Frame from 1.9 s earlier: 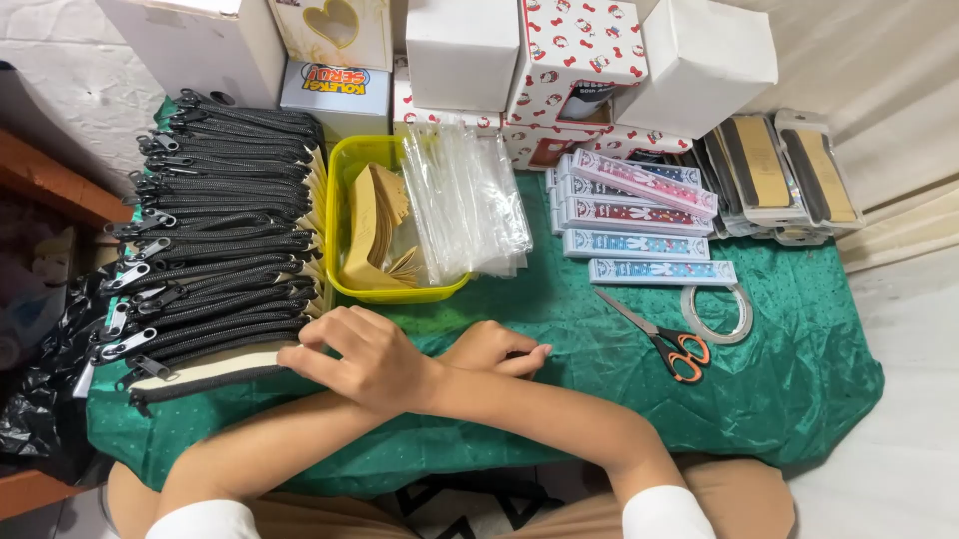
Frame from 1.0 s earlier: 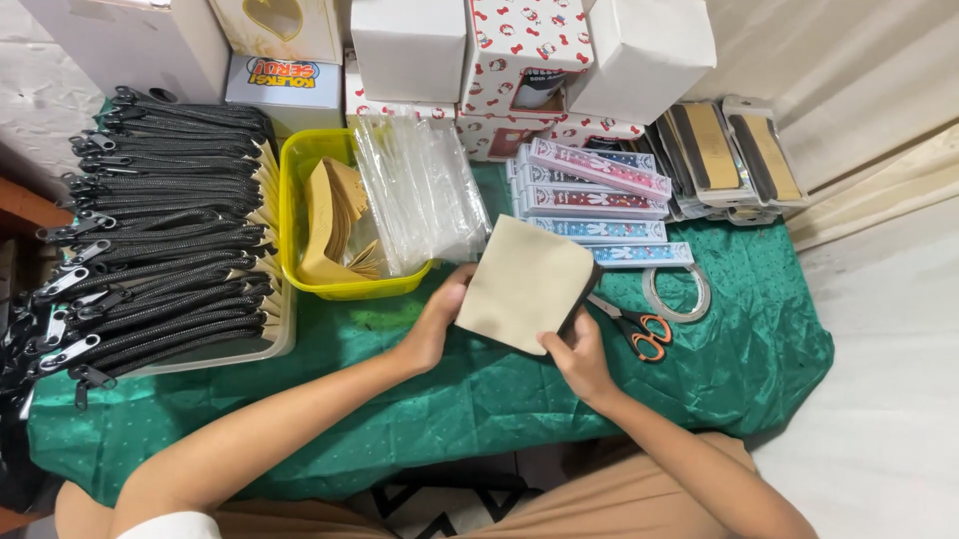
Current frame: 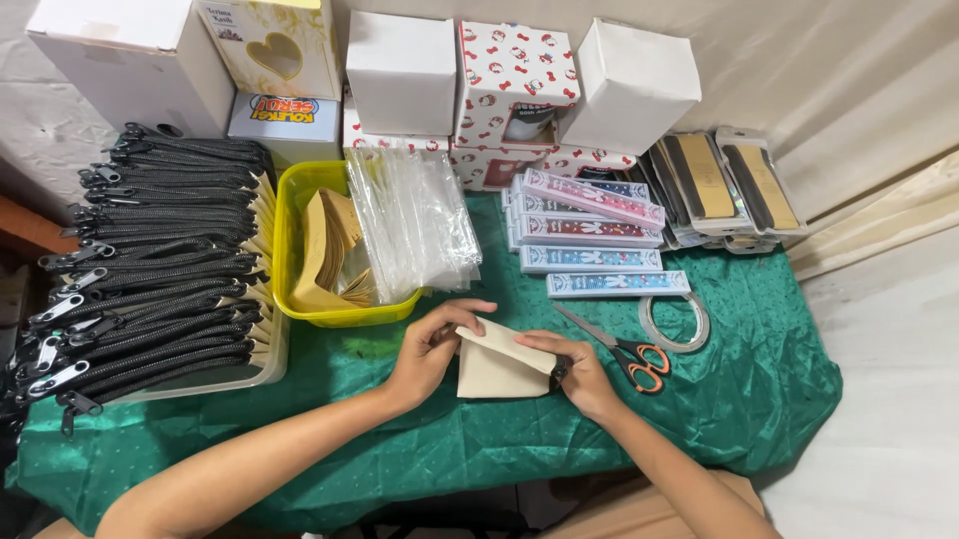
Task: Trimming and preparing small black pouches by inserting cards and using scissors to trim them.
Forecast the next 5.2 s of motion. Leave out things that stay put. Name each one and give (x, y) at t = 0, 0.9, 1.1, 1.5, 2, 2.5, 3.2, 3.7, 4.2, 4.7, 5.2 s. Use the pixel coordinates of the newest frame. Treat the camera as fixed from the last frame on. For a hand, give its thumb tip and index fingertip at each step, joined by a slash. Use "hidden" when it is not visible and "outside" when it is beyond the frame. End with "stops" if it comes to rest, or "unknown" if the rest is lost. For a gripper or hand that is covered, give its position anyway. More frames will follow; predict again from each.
cream pouch with black zipper: (506, 362) (525, 355) (520, 356) (522, 345) (518, 340) (517, 345) (516, 337) (522, 345) (519, 391) (517, 364) (524, 373)
left hand: (459, 323)/(477, 334) (502, 364)/(499, 339) (491, 349)/(493, 342) (484, 345)/(496, 339) (484, 348)/(492, 343) (487, 352)/(489, 347) (485, 347)/(491, 339) (502, 367)/(501, 352) (507, 374)/(512, 326) (499, 408)/(529, 352) (517, 406)/(536, 349)
right hand: (533, 357)/(519, 338) (544, 359)/(528, 346) (556, 403)/(528, 334) (555, 352)/(543, 331) (568, 357)/(539, 336) (572, 348)/(534, 338) (570, 353)/(535, 333) (575, 344)/(550, 331) (549, 334)/(535, 318) (550, 338)/(537, 325) (558, 338)/(549, 331)

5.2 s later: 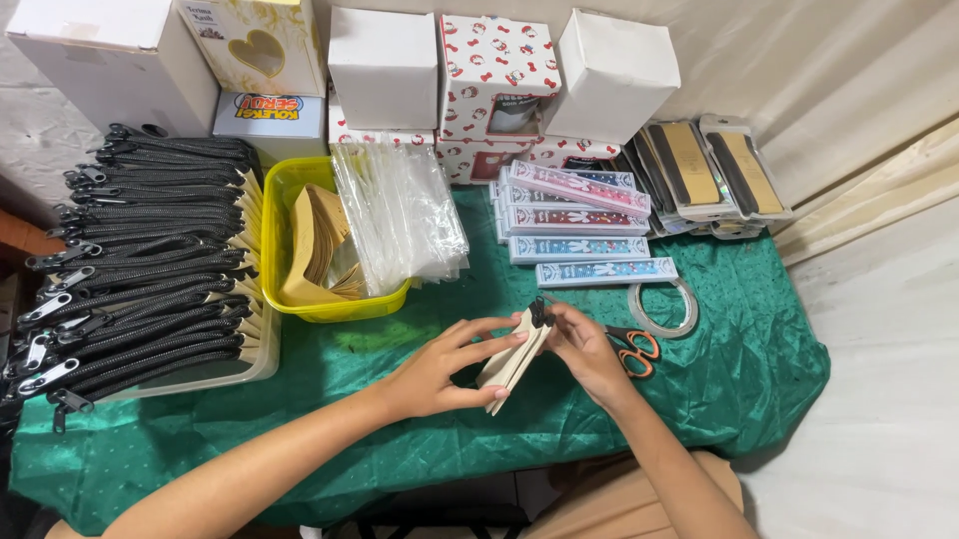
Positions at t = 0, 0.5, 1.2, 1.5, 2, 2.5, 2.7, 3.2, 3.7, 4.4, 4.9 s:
cream pouch with black zipper: (514, 359) (510, 349) (501, 345) (499, 347) (497, 349) (497, 350) (497, 352) (499, 351) (498, 343) (520, 334) (525, 303)
left hand: (507, 391)/(523, 334) (511, 383)/(517, 308) (500, 366)/(510, 300) (498, 370)/(510, 302) (497, 373)/(505, 302) (500, 374)/(501, 298) (499, 378)/(505, 304) (500, 380)/(506, 304) (493, 365)/(491, 289) (473, 347)/(486, 352) (492, 359)/(494, 342)
right hand: (547, 325)/(538, 319) (542, 305)/(519, 300) (522, 321)/(510, 304) (520, 323)/(509, 305) (518, 324)/(518, 294) (518, 320)/(511, 300) (518, 323)/(510, 303) (519, 322)/(508, 304) (523, 310)/(512, 288) (569, 360)/(587, 353) (555, 303)/(555, 297)

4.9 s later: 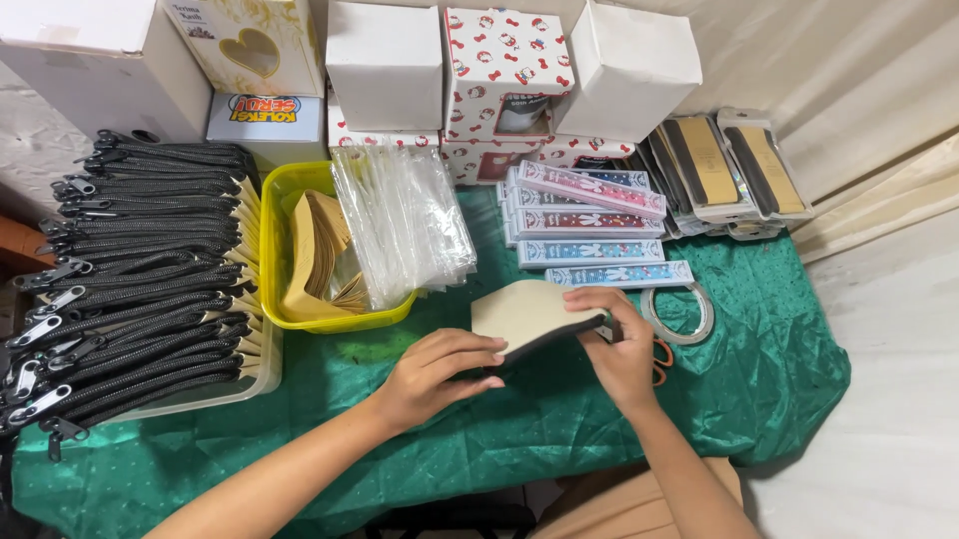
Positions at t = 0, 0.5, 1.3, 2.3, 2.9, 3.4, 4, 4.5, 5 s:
cream pouch with black zipper: (535, 317) (511, 318) (521, 326) (517, 316) (517, 313) (526, 325) (520, 349) (525, 335) (538, 329)
left hand: (502, 379)/(503, 362) (481, 358)/(465, 329) (486, 376)/(476, 365) (481, 357)/(475, 354) (478, 352)/(471, 344) (469, 334)/(470, 310) (484, 365)/(473, 336) (471, 348)/(493, 328) (484, 340)/(488, 333)
right hand: (566, 315)/(567, 309) (546, 328)/(543, 321) (509, 387)/(499, 379) (573, 314)/(578, 311) (590, 291)/(595, 287) (583, 326)/(592, 329) (566, 379)/(578, 375) (568, 373)/(575, 371) (585, 368)/(595, 363)

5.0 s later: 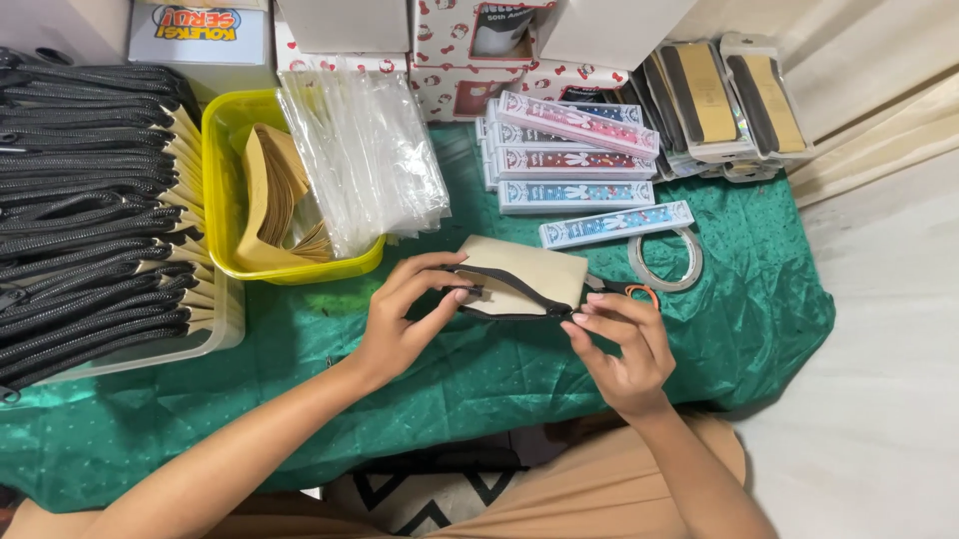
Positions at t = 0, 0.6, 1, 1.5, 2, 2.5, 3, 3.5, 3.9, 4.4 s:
cream pouch with black zipper: (520, 279) (496, 294) (479, 278) (471, 289) (450, 293) (466, 290) (485, 306) (491, 310) (489, 308) (492, 332)
left hand: (462, 291)/(467, 283) (466, 342)/(473, 337) (472, 331)/(483, 327) (484, 350)/(497, 352) (465, 348)/(471, 346) (433, 337)/(442, 331) (422, 303)/(424, 294) (445, 304)/(433, 277) (442, 295)/(428, 269) (439, 302)/(424, 300)
right hand: (570, 319)/(580, 314) (603, 286)/(601, 291) (587, 282)/(584, 283) (541, 294)/(539, 269) (530, 281)/(522, 271) (537, 283)/(533, 261) (562, 290)/(566, 279) (561, 260)/(566, 258) (568, 268)/(572, 267) (584, 305)/(587, 304)

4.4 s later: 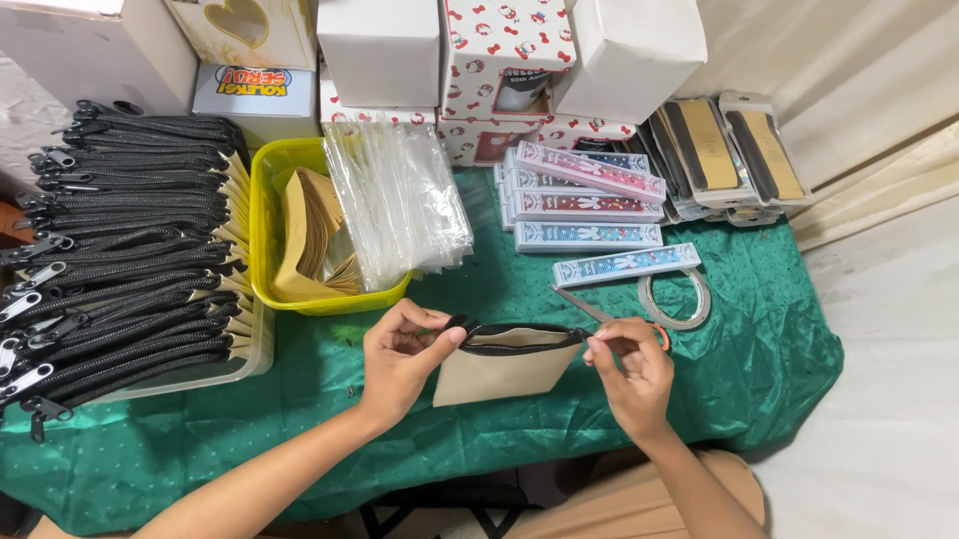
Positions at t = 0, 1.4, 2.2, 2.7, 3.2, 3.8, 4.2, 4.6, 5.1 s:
cream pouch with black zipper: (506, 362) (520, 343) (530, 317) (551, 319) (563, 337) (545, 324) (485, 380) stops
left hand: (456, 333)/(441, 330) (464, 346)/(458, 338) (473, 340)/(473, 313) (478, 342)/(474, 324) (492, 356)/(486, 335) (477, 352)/(477, 335) (451, 324)/(456, 321) (467, 324)/(461, 309) (458, 321)/(449, 318)
right hand: (595, 338)/(598, 337) (584, 369)/(586, 362) (594, 370)/(598, 363) (582, 388)/(585, 379) (576, 414)/(576, 402) (604, 372)/(610, 366) (552, 353)/(563, 335) (544, 337)/(542, 320) (643, 363)/(645, 343)

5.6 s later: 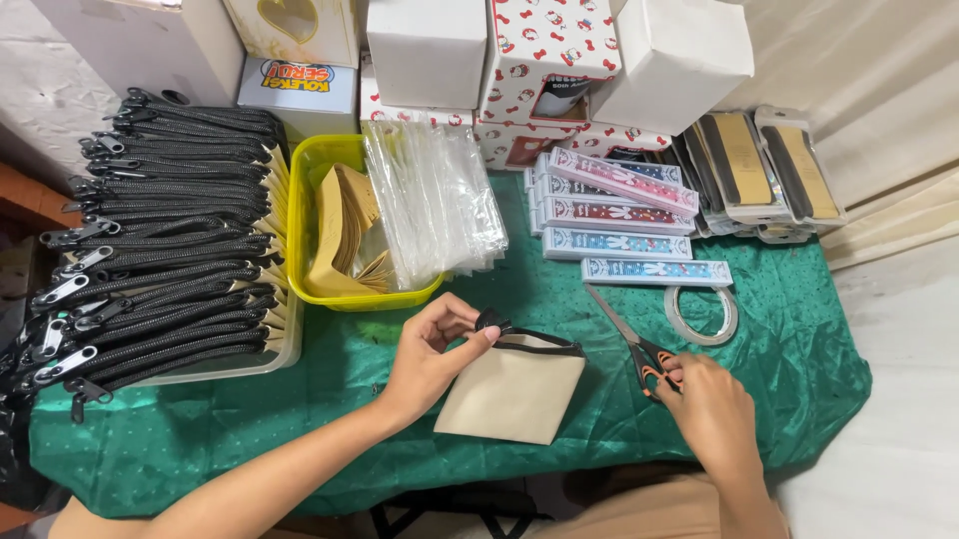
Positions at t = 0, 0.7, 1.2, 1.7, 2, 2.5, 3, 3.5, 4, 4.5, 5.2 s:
cream pouch with black zipper: (511, 389) (511, 401) (517, 411) (516, 408) (516, 407) (517, 409) (519, 411) (519, 410) (521, 408) (483, 387) (465, 409)
orange and black scissors: (640, 353) (634, 330) (549, 336) (566, 330) (563, 323) (550, 330) (552, 332) (555, 331) (571, 321) (523, 377) (529, 386)
left hand: (494, 333)/(481, 330) (506, 349)/(491, 344) (515, 359)/(503, 348) (521, 356)/(510, 339) (519, 351)/(511, 332) (520, 355)/(511, 338) (521, 356)/(511, 337) (519, 357)/(511, 342) (517, 356)/(508, 339) (484, 327)/(469, 334) (454, 353)/(428, 362)
right hand: (661, 384)/(670, 375) (623, 363)/(621, 352) (525, 362)/(531, 347) (534, 349)/(537, 344) (532, 349)/(537, 339) (526, 353)/(528, 341) (530, 349)/(533, 345) (530, 349)/(533, 339) (544, 339)/(547, 339) (503, 414)/(511, 413) (526, 438)/(509, 436)

